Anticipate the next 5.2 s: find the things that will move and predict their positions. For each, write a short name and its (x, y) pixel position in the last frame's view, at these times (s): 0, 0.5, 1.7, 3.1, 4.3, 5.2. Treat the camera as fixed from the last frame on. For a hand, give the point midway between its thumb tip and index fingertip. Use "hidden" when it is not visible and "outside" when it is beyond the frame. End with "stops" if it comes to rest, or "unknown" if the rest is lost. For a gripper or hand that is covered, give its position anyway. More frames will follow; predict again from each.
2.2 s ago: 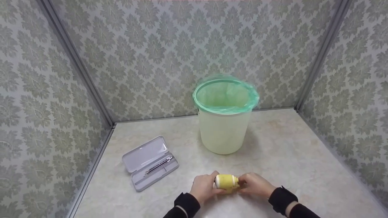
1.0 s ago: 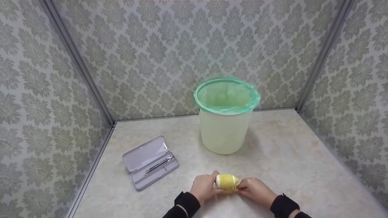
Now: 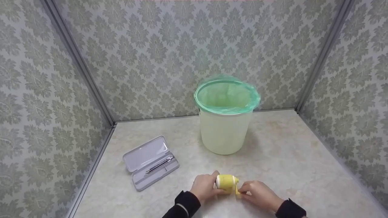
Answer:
right hand: (235, 193) (236, 193) (237, 186) (233, 169) (232, 168) (232, 175)

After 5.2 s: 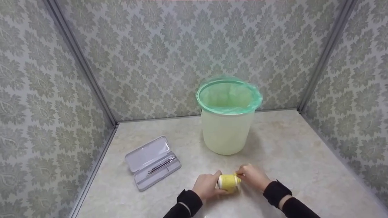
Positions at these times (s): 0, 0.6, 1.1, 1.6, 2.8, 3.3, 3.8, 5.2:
right hand: (234, 175) (236, 185) (235, 191) (236, 193) (239, 184) (238, 181) (238, 179) (236, 170)

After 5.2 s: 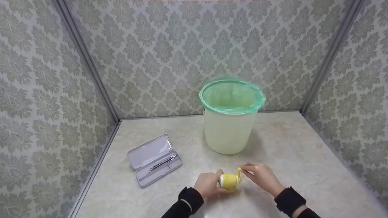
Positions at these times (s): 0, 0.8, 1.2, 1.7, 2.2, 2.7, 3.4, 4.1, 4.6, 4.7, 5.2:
right hand: (237, 169) (235, 167) (235, 167) (234, 167) (233, 173) (235, 185) (235, 190) (239, 190) (239, 180) (240, 177) (238, 171)

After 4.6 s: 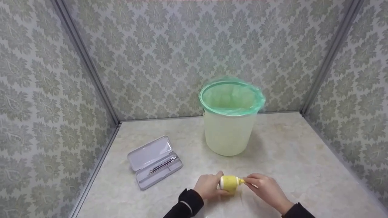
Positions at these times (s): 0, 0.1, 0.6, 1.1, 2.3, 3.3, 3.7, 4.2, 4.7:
right hand: (240, 182) (240, 179) (238, 173) (237, 170) (234, 171) (236, 191) (239, 196) (240, 190) (239, 178)

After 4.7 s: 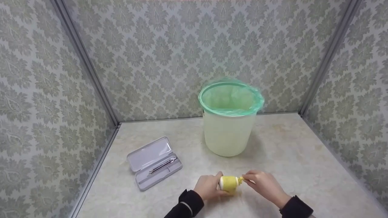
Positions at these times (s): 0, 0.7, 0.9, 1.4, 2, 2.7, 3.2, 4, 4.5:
right hand: (239, 178) (236, 170) (235, 169) (234, 169) (234, 173) (236, 189) (236, 194) (240, 187) (239, 180)

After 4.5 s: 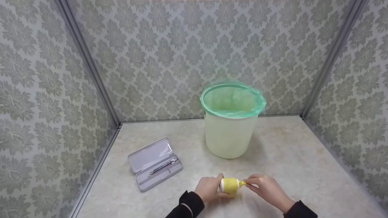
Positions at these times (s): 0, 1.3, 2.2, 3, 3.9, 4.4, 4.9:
right hand: (240, 182) (236, 171) (238, 185) (237, 195) (241, 193) (240, 184) (239, 176)

